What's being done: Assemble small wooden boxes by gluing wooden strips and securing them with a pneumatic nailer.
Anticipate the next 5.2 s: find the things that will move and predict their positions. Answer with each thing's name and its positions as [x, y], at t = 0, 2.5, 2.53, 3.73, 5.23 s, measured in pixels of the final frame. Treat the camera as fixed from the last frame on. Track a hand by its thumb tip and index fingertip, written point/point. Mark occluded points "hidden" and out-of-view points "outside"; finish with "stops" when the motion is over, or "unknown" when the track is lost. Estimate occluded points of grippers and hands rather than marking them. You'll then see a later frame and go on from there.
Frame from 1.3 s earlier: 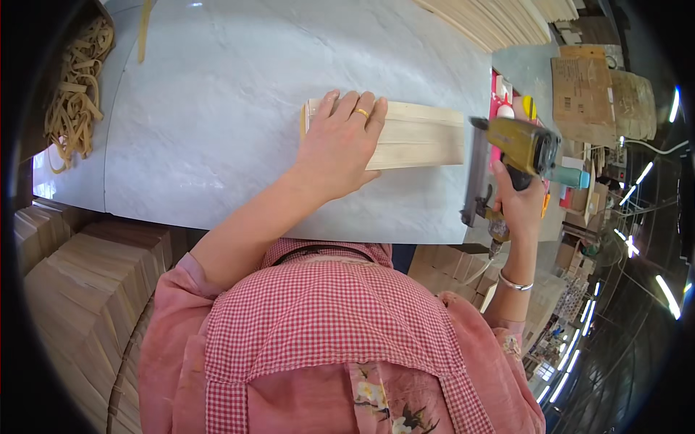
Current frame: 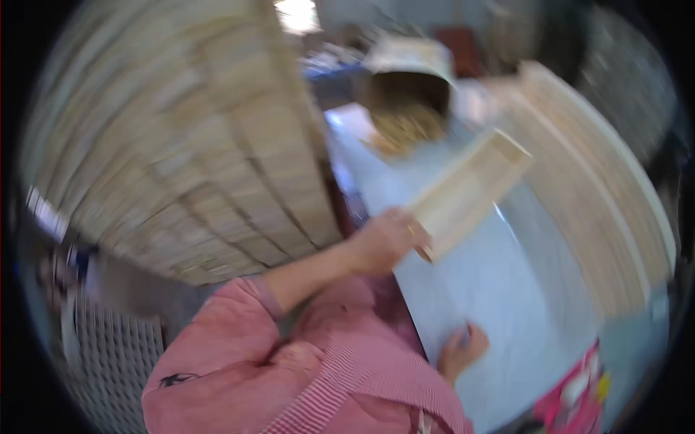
bunch of grooved wooden strips: hidden hidden hidden [576, 211] [520, 288]
left hand: [414, 244]/[425, 241] [367, 217]/[378, 210] [375, 224]/[385, 218] [548, 170]/[542, 187] [500, 248]/[496, 253]
right hand: [459, 334]/[468, 326] [619, 313]/[617, 315] [625, 312]/[622, 315] [620, 348]/[614, 353] outside

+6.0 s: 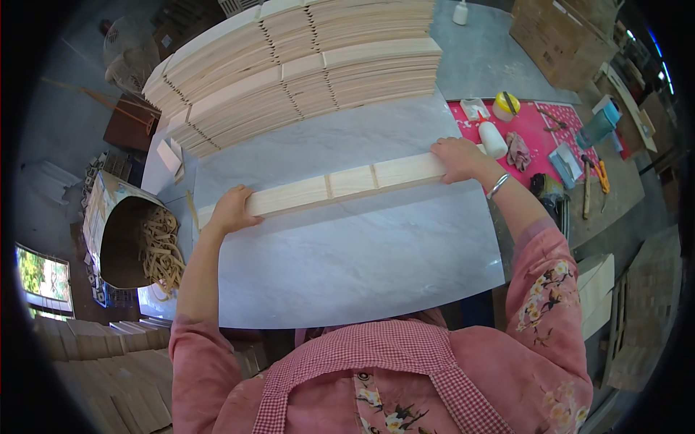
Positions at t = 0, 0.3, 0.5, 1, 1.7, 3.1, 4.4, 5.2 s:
bunch of grooved wooden strips: [342, 184] [335, 189] [335, 198] [334, 203] [343, 214] [356, 219] [349, 223] [348, 215]
grooved wooden strip: hidden hidden hidden hidden [357, 286] [358, 264] [360, 276] [372, 273]
left hand: [256, 220]/[253, 196] [248, 229]/[243, 203] [258, 241]/[253, 216] [263, 257]/[251, 229] [275, 320]/[261, 297] [218, 252]/[206, 245] [221, 210]/[212, 204] [371, 294]/[365, 246]
right hand: [447, 174]/[440, 157] [451, 182]/[444, 161] [451, 197]/[444, 176] [458, 211]/[454, 187] [465, 278]/[467, 259] [491, 205]/[492, 201] [474, 158]/[478, 157] [381, 177]/[382, 153]

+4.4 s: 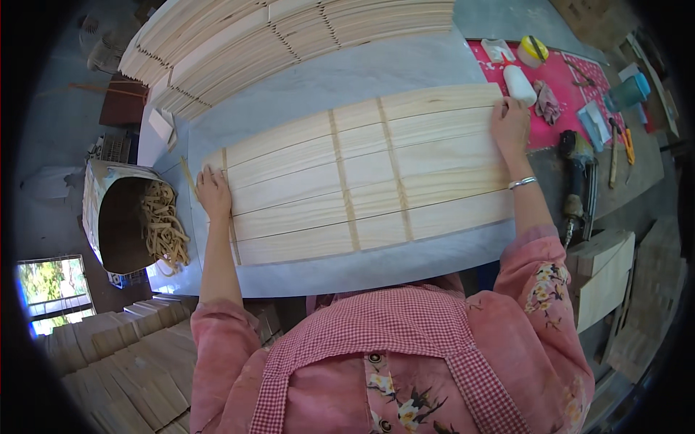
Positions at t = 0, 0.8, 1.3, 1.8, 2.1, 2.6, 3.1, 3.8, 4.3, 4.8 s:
white glue bottle with red nozzle: [519, 85] [519, 85] [519, 85] [517, 77] [540, 80] [528, 87] [531, 104] [556, 176] [558, 197] [550, 164]
bunch of grooved wooden strips: [358, 174] [356, 166] [350, 143] stops
grooved wooden strip: [371, 231] [384, 230] [375, 216] [365, 201] stops
left hand: [218, 171]/[208, 166] [384, 255]/[377, 201] unknown
right hand: [498, 103]/[501, 102] [392, 121]/[393, 94] [375, 97]/[380, 79] [507, 77]/[523, 72] [532, 79]/[543, 86] [530, 80]/[532, 91] [534, 97]/[541, 106] [560, 170]/[562, 177] [562, 192]/[565, 198] [551, 156]/[556, 165]

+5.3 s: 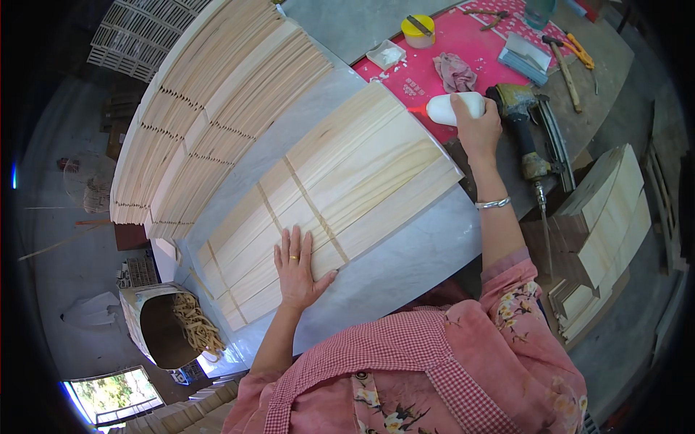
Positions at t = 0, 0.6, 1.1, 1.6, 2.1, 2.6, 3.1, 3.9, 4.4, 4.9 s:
white glue bottle with red nozzle: [454, 109] [426, 78] [476, 121] [332, 135] [342, 161] [395, 236] [292, 170] [345, 250] [301, 246] [228, 225]
right hand: [454, 98]/[474, 103] [426, 65]/[447, 72] [476, 106]/[490, 113] [327, 129]/[352, 124] [338, 155]/[363, 148] [396, 229]/[414, 217] [285, 166]/[307, 158] [341, 246]/[357, 229] [295, 241]/[309, 228] [222, 226]/[234, 209]

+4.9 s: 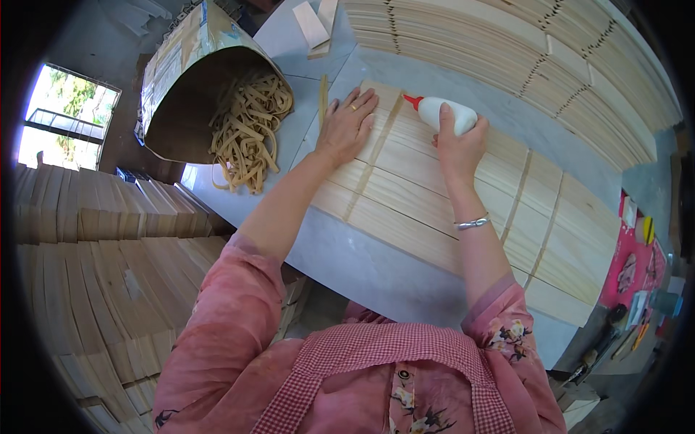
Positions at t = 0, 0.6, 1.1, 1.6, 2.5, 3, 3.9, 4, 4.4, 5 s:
white glue bottle with red nozzle: [445, 115] [416, 182] [390, 239] [472, 254] [574, 267] [561, 263] [494, 273] [497, 270] [493, 286] [510, 300]
crumpled pink rag: [628, 272] [628, 272] [628, 272] [628, 272] [606, 261] [624, 264] [611, 199] [613, 189] [612, 194] [630, 266]
left hand: [371, 118]/[376, 98] [358, 142]/[363, 120] [360, 141]/[363, 120] [472, 254]/[479, 212] [568, 282]/[561, 261] [549, 266]/[554, 248] [500, 280]/[499, 253] [503, 278]/[501, 249] [496, 295]/[498, 266] [515, 306]/[516, 279]
right hand: [444, 110]/[467, 115] [414, 174]/[440, 172] [391, 232]/[419, 220] [484, 261]/[488, 237] [600, 252]/[606, 239] [629, 244]/[627, 239] [614, 196]/[611, 195] [613, 192]/[610, 192] [614, 193]/[611, 194] [635, 263]/[639, 260]

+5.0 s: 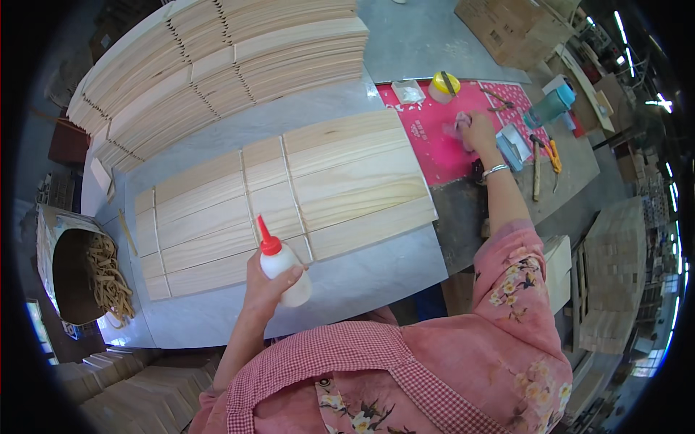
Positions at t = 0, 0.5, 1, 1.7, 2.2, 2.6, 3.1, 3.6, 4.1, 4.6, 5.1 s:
white glue bottle with red nozzle: [283, 270] [386, 162] [431, 120] stops
crumpled pink rag: [460, 127] [467, 141] stops
bunch of grooved wooden strips: [271, 203] [271, 203] [271, 203] [261, 166] [243, 164] stops
grooved wooden strip: [295, 251] [295, 251] [295, 251] [268, 208] [284, 245] [276, 194] [268, 219] [263, 268] [263, 270] [263, 268] [259, 278]
left hand: [300, 270]/[289, 249] [371, 176]/[374, 162] [226, 287]/[203, 256] [176, 266]/[160, 247] [159, 294]/[155, 272] [193, 285]/[189, 286] [207, 279]/[207, 250] [216, 280]/[208, 260] [226, 295]/[206, 264] [235, 314]/[206, 270] [241, 309]/[208, 274]
right hand: [464, 119]/[468, 113] [381, 179]/[395, 146] [413, 134]/[435, 111] [350, 206]/[349, 183] [393, 213]/[393, 203] [398, 169]/[401, 165] [313, 245]/[308, 234] [284, 295]/[288, 287] [282, 291]/[286, 283] [252, 311]/[230, 305] [243, 317]/[222, 318]

